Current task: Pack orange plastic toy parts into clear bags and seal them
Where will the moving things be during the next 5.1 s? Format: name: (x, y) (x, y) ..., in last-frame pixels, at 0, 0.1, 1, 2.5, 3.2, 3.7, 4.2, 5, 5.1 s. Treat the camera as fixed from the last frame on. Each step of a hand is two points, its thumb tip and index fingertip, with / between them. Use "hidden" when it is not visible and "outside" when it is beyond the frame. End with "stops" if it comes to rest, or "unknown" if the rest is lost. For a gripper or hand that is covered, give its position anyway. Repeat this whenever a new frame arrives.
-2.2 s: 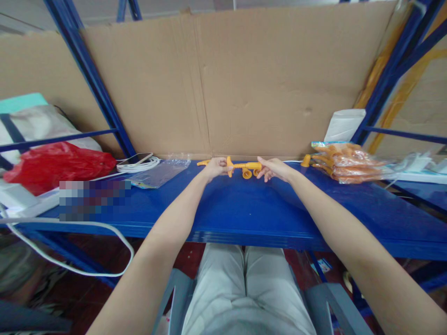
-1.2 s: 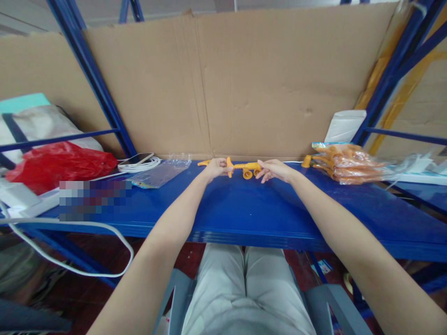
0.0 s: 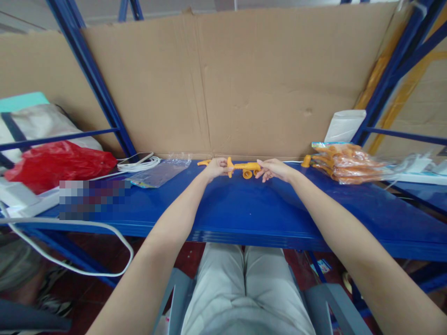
orange T-handled corkscrew with sleeve: (245, 167) (245, 167) (245, 166) (245, 165) (245, 165) (245, 165) (278, 154) (282, 172) (282, 172)
left hand: (234, 170)/(231, 166) (234, 170)/(231, 166) (235, 170)/(231, 165) (236, 168)/(231, 163) (235, 169)/(231, 164) (236, 168)/(233, 164) (220, 173)/(215, 164) (222, 170)/(223, 168) (223, 170)/(225, 172)
right hand: (255, 160)/(255, 169) (255, 159)/(255, 170) (254, 158)/(255, 172) (254, 157)/(258, 168) (256, 157)/(257, 171) (252, 166)/(253, 165) (278, 156)/(283, 154) (279, 170)/(281, 174) (279, 170)/(281, 173)

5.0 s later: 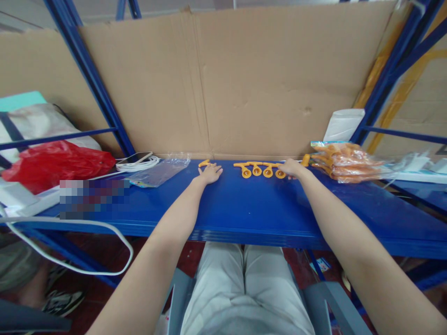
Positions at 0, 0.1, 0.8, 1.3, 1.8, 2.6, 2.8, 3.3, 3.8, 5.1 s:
orange T-handle with metal spiral: (205, 164) (205, 164) (204, 164) (214, 165) (217, 172) (216, 172) (216, 173) (216, 173) (217, 170) (223, 167)
orange plastic sleeve: (305, 160) (305, 160) (305, 160) (305, 160) (305, 160) (305, 160) (305, 160) (303, 159) (299, 160) (290, 144)
left hand: (222, 169)/(222, 167) (222, 169)/(224, 171) (222, 163)/(222, 160) (209, 164)/(210, 164) (207, 173)/(209, 171) (209, 174)/(213, 172) (210, 173)/(213, 172) (210, 174)/(213, 173) (211, 171)/(214, 169) (220, 169)/(220, 165)
right hand: (278, 169)/(281, 173) (279, 169)/(280, 172) (278, 168)/(281, 169) (279, 169)/(279, 169) (282, 162)/(282, 164) (299, 168)/(304, 164) (297, 168)/(303, 163) (294, 164)/(296, 163) (296, 164)/(295, 164) (288, 149)/(290, 142)

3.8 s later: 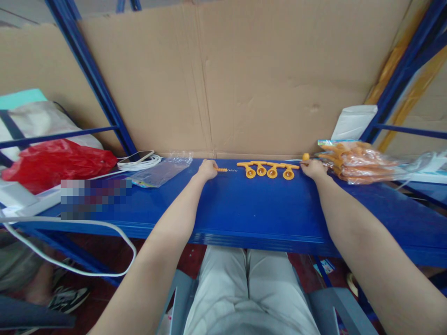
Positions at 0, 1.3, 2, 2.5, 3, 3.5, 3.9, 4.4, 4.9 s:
orange T-handle with metal spiral: (221, 169) (228, 167) (235, 166) stops
orange plastic sleeve: (306, 159) (297, 142) (267, 161) (268, 163) (261, 164) stops
left hand: (213, 170)/(216, 168) (223, 168)/(223, 165) (231, 167)/(232, 163) (233, 167)/(232, 162) (238, 169)/(236, 163) stops
right hand: (301, 163)/(300, 163) (294, 148)/(297, 140) (270, 166)/(267, 157) (272, 167)/(268, 158) (263, 169)/(261, 163) (262, 170)/(262, 161) (261, 168)/(261, 159) (260, 156)/(263, 167) (261, 157)/(265, 169)

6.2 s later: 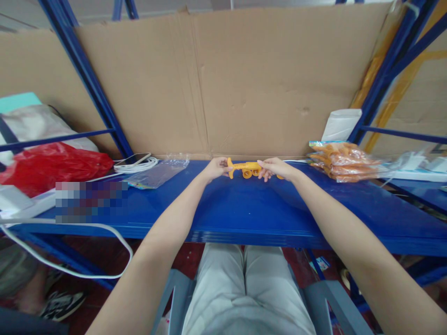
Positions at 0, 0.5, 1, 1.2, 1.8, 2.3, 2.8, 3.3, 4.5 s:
right hand: (255, 161)/(258, 171) (256, 154)/(259, 172) (253, 166)/(255, 171) (253, 165)/(257, 172) (253, 158)/(260, 171) (252, 174)/(253, 168) (256, 171)/(257, 167) (256, 173)/(255, 174) (250, 173)/(247, 171)

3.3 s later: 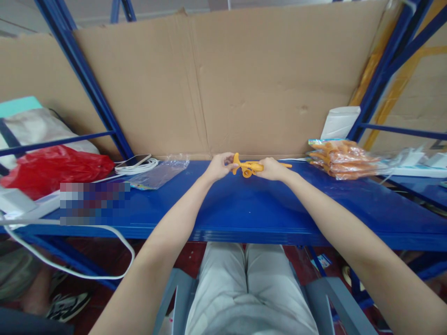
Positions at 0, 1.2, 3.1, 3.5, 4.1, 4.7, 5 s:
orange T-handle with metal spiral: (240, 164) (235, 164) (270, 160) (271, 160) (271, 158) (268, 160) (272, 158)
orange plastic sleeve: (255, 167) (252, 167) (274, 166) (274, 167) (270, 165) stops
clear plastic bag with printed header: (160, 173) (160, 173) (160, 173) (160, 173) (160, 174) (176, 171) (186, 171)
left hand: (238, 166)/(238, 160) (232, 164)/(232, 159) (231, 173)/(233, 170) (222, 169)/(222, 163) (193, 170)/(179, 168) (198, 171)/(194, 170) unknown
right hand: (256, 172)/(255, 173) (250, 172)/(247, 170) (270, 170)/(272, 164) (273, 172)/(274, 164) (270, 171)/(268, 161) (269, 167)/(266, 160) (253, 169)/(247, 164)

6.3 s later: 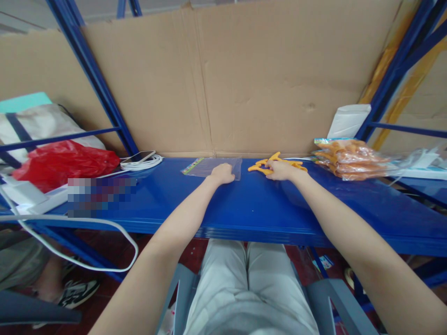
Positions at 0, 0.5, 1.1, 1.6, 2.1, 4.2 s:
orange T-handled corkscrew with sleeve: (263, 170) (260, 168) (255, 164) (252, 168) (246, 168) (235, 176)
clear plastic bag with printed header: (213, 168) (215, 169) (213, 168) (219, 169) (218, 168) (229, 171)
left hand: (231, 175)/(230, 174) (230, 175)/(231, 178) (233, 174)/(232, 178) (237, 173)/(237, 176) (236, 171)/(237, 173) (221, 166)/(215, 165)

